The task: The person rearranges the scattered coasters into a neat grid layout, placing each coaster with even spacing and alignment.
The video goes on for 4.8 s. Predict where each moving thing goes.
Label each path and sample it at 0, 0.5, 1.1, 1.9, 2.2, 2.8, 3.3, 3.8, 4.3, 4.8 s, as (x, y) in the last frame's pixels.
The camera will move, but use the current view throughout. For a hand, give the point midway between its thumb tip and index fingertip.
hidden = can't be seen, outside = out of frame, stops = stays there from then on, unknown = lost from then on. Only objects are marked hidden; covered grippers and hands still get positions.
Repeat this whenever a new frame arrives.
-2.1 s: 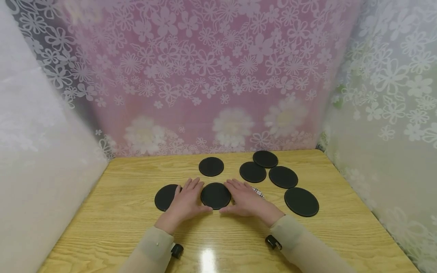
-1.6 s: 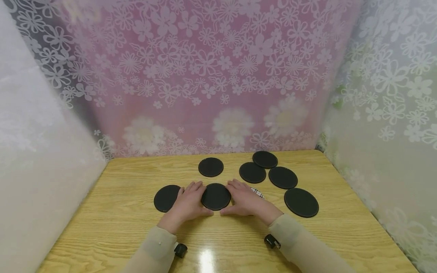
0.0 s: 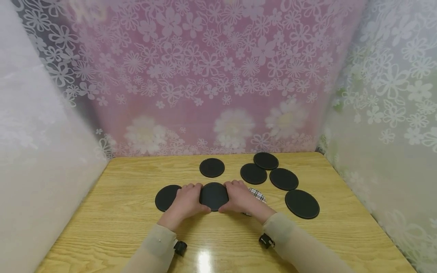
black round coaster: (214, 196) (205, 197) stops
left hand: (211, 198) (202, 199) (201, 202) (179, 192) (173, 196) (169, 200) (170, 201) (174, 201) stops
right hand: (225, 198) (217, 199) (216, 201) (200, 192) (192, 194) (186, 199) (185, 196) (190, 197) stops

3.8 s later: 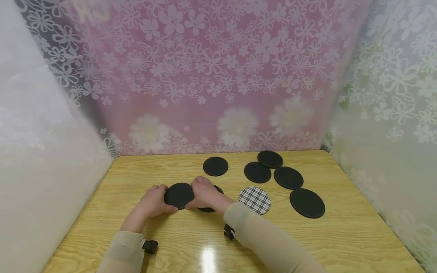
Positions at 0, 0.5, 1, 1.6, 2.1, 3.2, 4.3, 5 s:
left hand: (178, 200) (178, 201) (178, 201) (176, 194) (184, 176) (211, 168) stops
right hand: (194, 196) (194, 197) (194, 197) (197, 188) (215, 171) (230, 167) stops

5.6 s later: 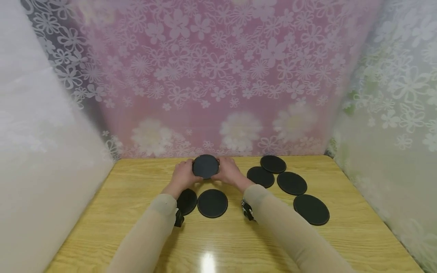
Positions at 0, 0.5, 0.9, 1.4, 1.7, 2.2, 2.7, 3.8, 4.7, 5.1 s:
black round coaster: (206, 166) (192, 169) (187, 173) (185, 176) stops
left hand: (203, 170) (190, 172) (185, 175) (183, 178) (182, 178) (182, 179) (181, 176) (211, 171) (246, 187) (252, 194)
right hand: (218, 168) (206, 171) (201, 174) (201, 176) (200, 176) (200, 177) (201, 175) (238, 180) (263, 196) (267, 201)

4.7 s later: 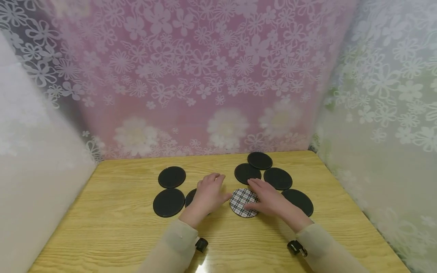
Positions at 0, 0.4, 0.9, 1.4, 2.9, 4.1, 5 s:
black and white plaid coaster: (245, 202) (245, 202) (246, 204) (246, 204) (246, 202) (237, 190) (209, 174)
left hand: (233, 185) (239, 192) (242, 199) (243, 203) (242, 203) (235, 191) (207, 175)
right hand: (250, 193) (254, 198) (256, 202) (258, 205) (257, 204) (248, 191) (219, 173)

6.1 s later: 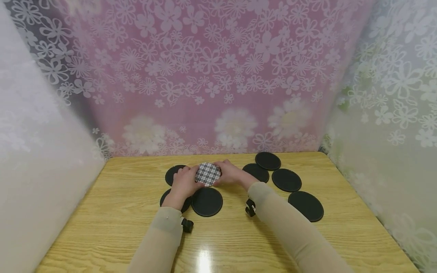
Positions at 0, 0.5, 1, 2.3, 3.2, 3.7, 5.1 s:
black round coaster: (255, 174) (255, 174) (255, 174) (255, 174) (255, 174) (257, 174) (258, 184)
left hand: (206, 175) (205, 175) (205, 175) (219, 171) (255, 175) (255, 177) (253, 187)
right hand: (217, 174) (216, 178) (215, 179) (241, 173) (270, 177) (272, 179) (270, 187)

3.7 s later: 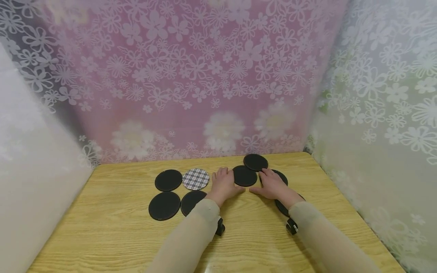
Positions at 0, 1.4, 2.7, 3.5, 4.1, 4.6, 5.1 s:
black round coaster: (244, 176) (246, 185) (248, 187) (232, 190) (228, 195) (227, 198) (226, 201)
left hand: (243, 178) (241, 189) (244, 189) (228, 190) (224, 197) (223, 200) (223, 203)
right hand: (260, 180) (257, 188) (259, 190) (242, 192) (238, 195) (238, 197) (238, 202)

